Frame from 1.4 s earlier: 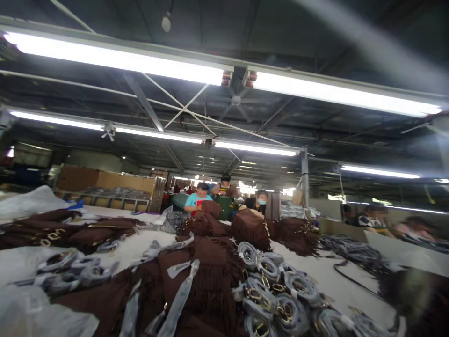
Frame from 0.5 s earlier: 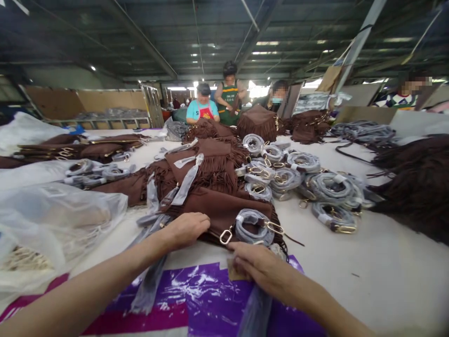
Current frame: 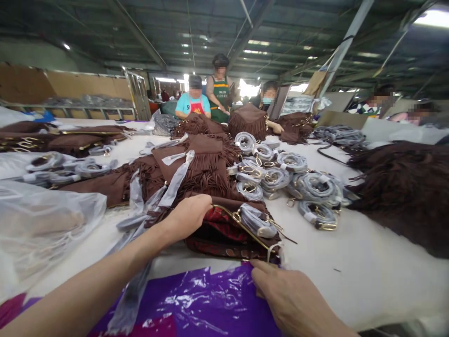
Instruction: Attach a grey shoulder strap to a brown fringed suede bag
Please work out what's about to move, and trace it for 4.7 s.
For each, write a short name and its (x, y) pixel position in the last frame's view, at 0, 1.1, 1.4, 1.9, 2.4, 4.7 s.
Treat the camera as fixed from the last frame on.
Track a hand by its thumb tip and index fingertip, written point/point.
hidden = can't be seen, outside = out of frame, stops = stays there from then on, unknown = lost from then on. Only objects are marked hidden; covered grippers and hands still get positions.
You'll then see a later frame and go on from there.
brown fringed suede bag: (224, 227) (207, 222) (211, 224) (215, 224) (215, 227) (220, 225)
left hand: (208, 207)/(207, 215) (235, 244)/(239, 248) (241, 242)/(254, 236) (237, 239)/(245, 233) (240, 238)/(250, 234) unknown
right hand: (271, 284)/(259, 289) (253, 235)/(252, 253) (265, 237)/(263, 250) (264, 239)/(263, 251) (270, 240)/(265, 249) (271, 242)/(263, 244)

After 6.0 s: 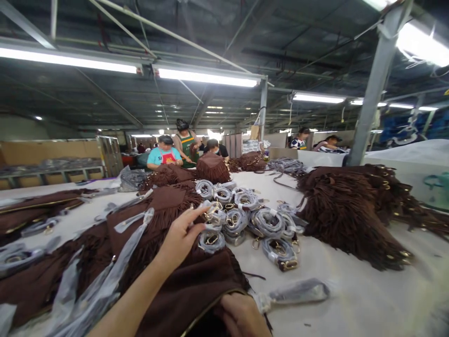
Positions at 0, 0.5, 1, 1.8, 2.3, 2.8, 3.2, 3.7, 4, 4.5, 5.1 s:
brown fringed suede bag: (193, 295) (163, 304) (159, 311) stops
coiled grey shoulder strap: (212, 216) (201, 260) (206, 267) (203, 272) (200, 280) (203, 283) (203, 286) stops
left hand: (206, 227)/(213, 215) (210, 278)/(217, 278) (213, 287)/(226, 287) (221, 275)/(224, 289) (225, 275)/(226, 289) (229, 292)/(230, 284) (228, 302)/(234, 293) (228, 305)/(234, 295) (228, 304)/(235, 298) (225, 307)/(234, 306) (227, 312)/(237, 305)
right hand: (225, 314)/(217, 319) (222, 292)/(225, 309) (224, 289)/(223, 299) outside/(222, 307) (231, 299)/(230, 310) (236, 293)/(236, 297) (230, 296)/(233, 309) (234, 293)/(235, 307) (233, 298)/(235, 308) (230, 299)/(234, 317) (235, 306)/(234, 326)

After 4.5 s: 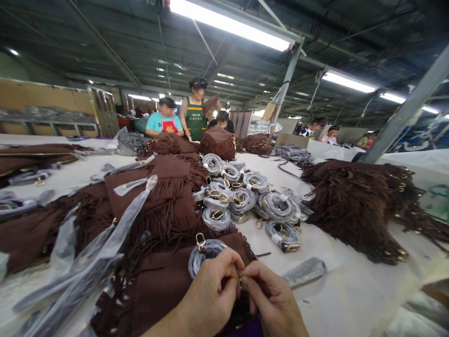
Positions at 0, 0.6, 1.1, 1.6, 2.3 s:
brown fringed suede bag: (172, 286) (172, 286) (172, 286) (181, 297) (207, 290)
coiled grey shoulder strap: (208, 257) (209, 259) (206, 258) (215, 257) (191, 313)
left hand: (232, 280)/(243, 281) (235, 285)/(246, 280) (232, 268)/(242, 258) (193, 303)/(200, 304) (208, 254)/(201, 274)
right hand: (242, 275)/(241, 290) (245, 282)/(240, 297) (250, 260)/(245, 271) (224, 251)/(222, 247) (222, 333)/(212, 321)

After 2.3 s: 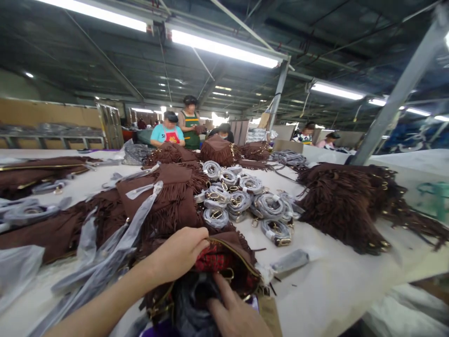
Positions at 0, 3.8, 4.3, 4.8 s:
brown fringed suede bag: (156, 197) (135, 208) (149, 186) (173, 233)
left hand: (208, 240)/(202, 255) (113, 196)/(107, 195) (143, 173)/(153, 170) (148, 250)/(161, 249)

